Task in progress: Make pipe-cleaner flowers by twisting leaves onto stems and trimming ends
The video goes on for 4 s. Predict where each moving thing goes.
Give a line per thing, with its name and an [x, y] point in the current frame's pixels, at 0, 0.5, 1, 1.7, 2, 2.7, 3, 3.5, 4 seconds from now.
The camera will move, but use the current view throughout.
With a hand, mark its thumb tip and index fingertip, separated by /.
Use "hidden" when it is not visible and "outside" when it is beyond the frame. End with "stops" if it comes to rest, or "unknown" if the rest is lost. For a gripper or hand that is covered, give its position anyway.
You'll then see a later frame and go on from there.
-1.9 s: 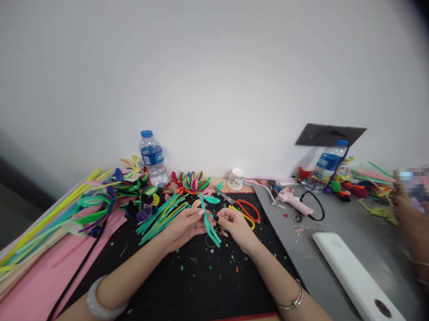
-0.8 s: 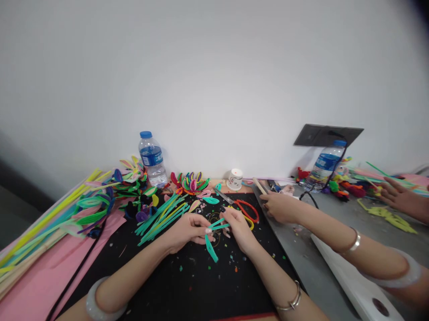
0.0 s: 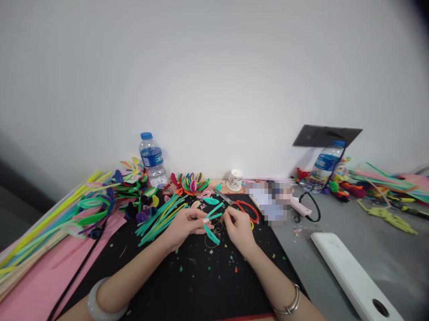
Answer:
teal pipe-cleaner leaf: [211, 224] [209, 216] [210, 215] [209, 219] [206, 214] stops
left hand: [210, 219]/[208, 218] [208, 214]/[207, 214] [207, 213]/[206, 214] [208, 216]/[206, 219] [204, 210]/[201, 213] stops
right hand: [224, 212]/[225, 224] [217, 219]/[220, 221] [214, 228]/[211, 226] [221, 217]/[216, 220] [253, 202]/[254, 189] [264, 202]/[268, 181] [266, 206]/[269, 186] [263, 203]/[265, 183] [263, 204]/[261, 185]

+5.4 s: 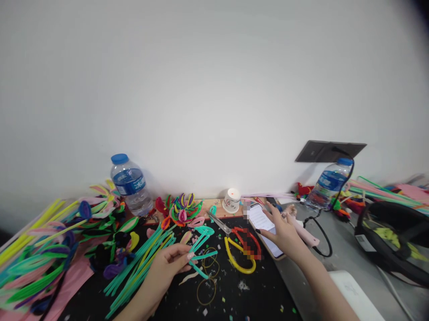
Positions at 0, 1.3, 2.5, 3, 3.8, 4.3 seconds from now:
smartphone: [265, 228] [266, 227] [258, 220] [255, 217] [259, 220] [259, 220]
right hand: [264, 226]/[265, 202] [274, 241]/[278, 214] [263, 236]/[272, 223] [255, 231]/[267, 215] [207, 251]/[206, 252] [212, 244]/[215, 257]

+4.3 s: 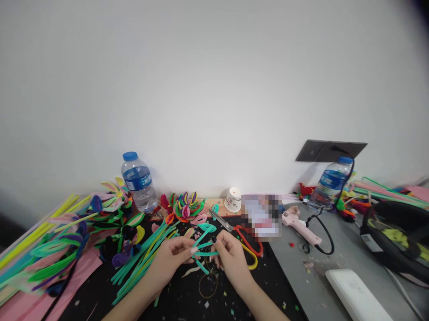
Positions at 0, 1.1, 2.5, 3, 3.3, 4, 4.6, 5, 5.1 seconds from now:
teal pipe-cleaner leaf: [204, 252] [199, 241] [193, 239] [196, 241] [197, 243] [199, 245] [200, 246] stops
left hand: [199, 249]/[197, 248] [193, 243]/[192, 241] [191, 240]/[185, 232] [193, 242]/[187, 234] [193, 243]/[186, 233] [196, 247]/[193, 244] [195, 246]/[188, 239] [197, 248]/[193, 249] [197, 249]/[195, 250]
right hand: [214, 238]/[216, 250] [206, 253]/[206, 267] [217, 243]/[217, 255] [218, 241]/[218, 252] [209, 243]/[209, 242] [210, 243]/[205, 246] [209, 244]/[205, 249] [209, 242]/[205, 252] [209, 243]/[205, 252]

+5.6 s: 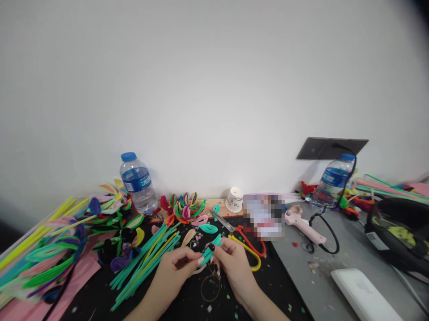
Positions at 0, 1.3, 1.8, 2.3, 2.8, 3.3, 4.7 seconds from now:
teal pipe-cleaner leaf: [208, 253] [211, 258] [211, 257] [205, 253] [206, 257] [203, 255] [205, 274]
left hand: [203, 259]/[201, 263] [208, 272]/[213, 275] [206, 271]/[210, 278] [197, 259]/[201, 267] [198, 263]/[205, 256] [199, 262]/[204, 244] [206, 275]/[207, 284]
right hand: [212, 244]/[212, 256] [211, 245]/[213, 250] [212, 243]/[217, 250] [212, 243]/[217, 252] [213, 243]/[215, 252] [212, 244]/[214, 254] [204, 261]/[216, 277]

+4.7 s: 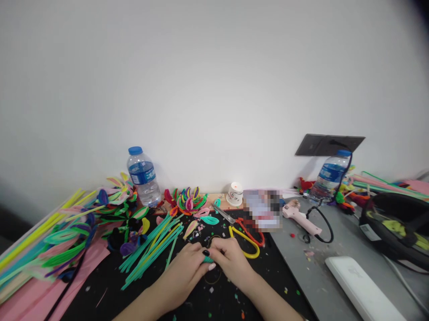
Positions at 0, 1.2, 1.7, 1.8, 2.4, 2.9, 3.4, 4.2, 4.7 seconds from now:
teal pipe-cleaner leaf: [208, 259] [209, 255] [210, 253] [210, 253] [208, 256] [197, 231] [191, 228] [180, 222] [184, 226]
scissors with red and yellow handles: [240, 229] [240, 229] [240, 229] [240, 229] [240, 229] [237, 226] [237, 228] [219, 243] [218, 247]
left hand: [209, 260]/[210, 268] [209, 251]/[208, 272] [208, 255]/[204, 275] [206, 256]/[204, 274] [210, 252]/[208, 274] [199, 233]/[201, 247] [191, 230]/[193, 239] [183, 227]/[186, 235] [184, 232]/[191, 230]
right hand: [207, 247]/[218, 262] [210, 245]/[215, 259] [210, 240]/[216, 260] [211, 239]/[215, 263] [209, 248]/[217, 263] [238, 229]/[236, 224] [244, 238]/[244, 231] [214, 254]/[223, 245] [211, 256]/[223, 256]

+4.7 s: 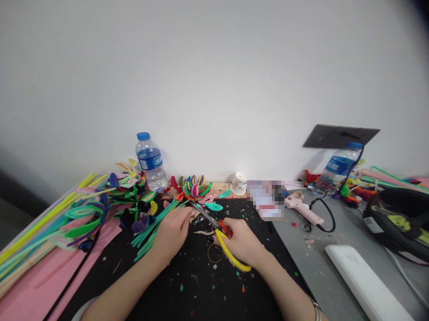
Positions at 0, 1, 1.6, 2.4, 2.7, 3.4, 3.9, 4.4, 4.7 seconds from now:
teal pipe-cleaner leaf: [190, 210] [190, 212] [193, 207] [187, 226] [185, 231] [184, 233] [190, 227] [206, 227] [212, 224]
scissors with red and yellow handles: [222, 230] [224, 230] [220, 232] [227, 231] [226, 232] [224, 235] [231, 218] [235, 214] [239, 214]
left hand: [190, 215]/[196, 214] [199, 214]/[197, 211] [190, 212]/[195, 210] [195, 219]/[194, 222] [193, 221]/[195, 220] [192, 223]/[192, 221] [195, 218]/[194, 221] [204, 218]/[204, 217] [206, 220]/[203, 220]
right hand: [215, 238]/[227, 239] [218, 237]/[231, 237] [212, 237]/[226, 241] [224, 240]/[236, 235] [230, 238]/[234, 237] [230, 240]/[232, 241] [232, 224]/[235, 225] [236, 215]/[238, 211] [221, 225]/[223, 230]

